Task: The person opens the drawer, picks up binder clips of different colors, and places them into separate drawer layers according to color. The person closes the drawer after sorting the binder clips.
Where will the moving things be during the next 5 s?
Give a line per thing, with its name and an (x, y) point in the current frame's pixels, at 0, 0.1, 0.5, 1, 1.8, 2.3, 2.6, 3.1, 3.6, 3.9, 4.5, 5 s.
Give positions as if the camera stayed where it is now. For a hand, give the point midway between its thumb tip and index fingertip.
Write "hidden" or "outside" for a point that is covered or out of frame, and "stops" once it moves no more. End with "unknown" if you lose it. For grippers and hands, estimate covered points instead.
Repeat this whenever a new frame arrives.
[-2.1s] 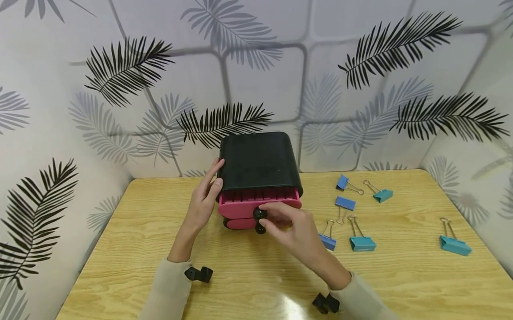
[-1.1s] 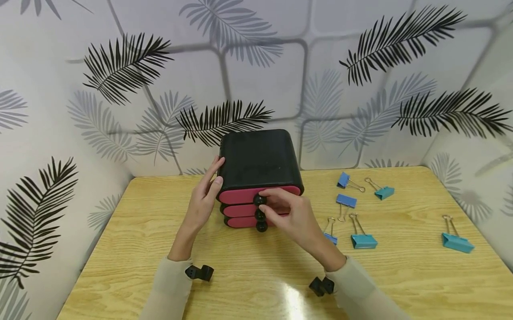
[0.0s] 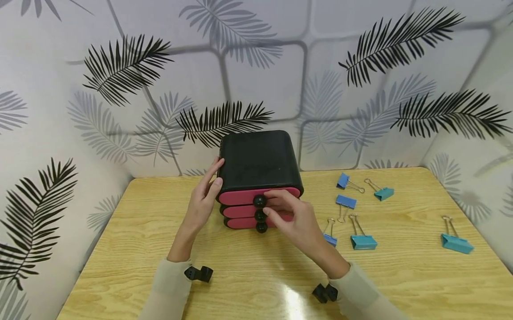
middle pink drawer with black knob: (258, 212) (258, 212) (258, 212) (258, 212) (258, 212) (259, 216) (259, 217) (260, 219) (260, 224) (261, 226) (261, 230) (261, 231)
right hand: (264, 200) (266, 201) (267, 210) (265, 213) (261, 213) (262, 216) (262, 220) (262, 226) (261, 236) (263, 241) (264, 250) (265, 255)

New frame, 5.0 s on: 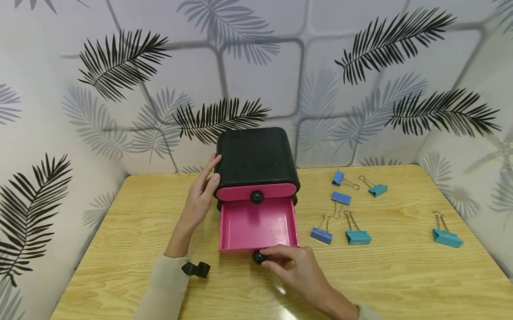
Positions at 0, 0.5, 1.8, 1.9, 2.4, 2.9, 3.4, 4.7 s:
right hand: (262, 251) (263, 252) (277, 251) (281, 248) (297, 226) (314, 215) (319, 217) (320, 228)

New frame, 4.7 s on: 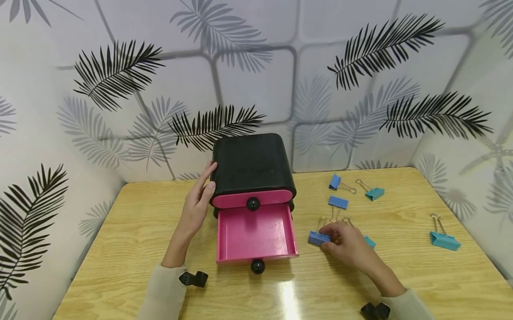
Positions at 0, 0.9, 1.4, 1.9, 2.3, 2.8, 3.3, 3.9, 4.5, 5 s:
blue binder clip: (319, 237) (320, 227) (316, 224) (309, 229) (301, 236) (294, 239) (287, 240) (276, 242) (266, 240) (253, 242)
right hand: (317, 233) (318, 223) (315, 220) (310, 224) (303, 230) (297, 234) (290, 235) (281, 237) (272, 236) (259, 237)

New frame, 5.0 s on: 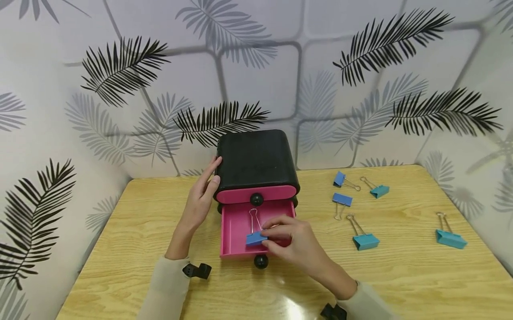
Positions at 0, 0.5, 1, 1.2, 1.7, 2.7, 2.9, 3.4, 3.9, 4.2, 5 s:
blue binder clip: (256, 237) (246, 240) (239, 243) (239, 244) (237, 245) (237, 248) stops
right hand: (262, 233) (253, 235) (247, 236) (247, 237) (246, 239) (247, 241) (247, 241) (246, 241) (252, 234) (261, 232) (284, 220)

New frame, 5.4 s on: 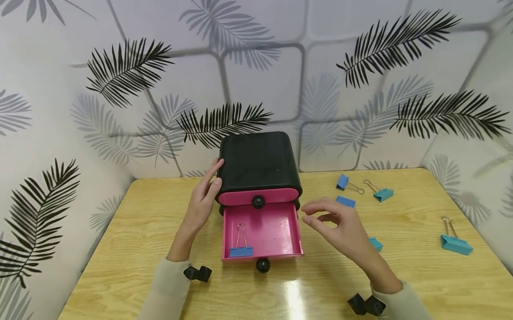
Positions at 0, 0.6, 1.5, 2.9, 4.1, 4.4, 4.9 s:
right hand: (301, 212) (320, 200) (340, 191) (338, 197) (340, 196) (338, 192) (331, 193)

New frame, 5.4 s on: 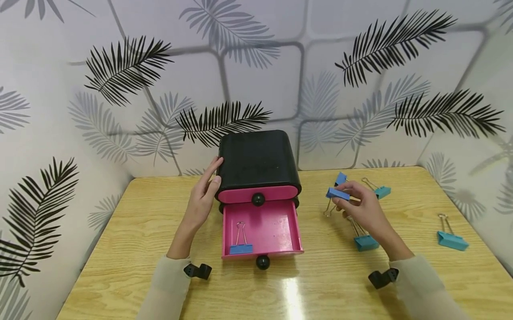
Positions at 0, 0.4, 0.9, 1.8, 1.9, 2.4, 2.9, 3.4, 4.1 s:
blue binder clip: (337, 196) (335, 196) (330, 204) (324, 211) (322, 214) (316, 219) (308, 222) (299, 229) (288, 234)
right hand: (330, 192) (329, 194) (326, 199) (321, 209) (319, 211) (314, 216) (308, 219) (300, 225) (289, 229)

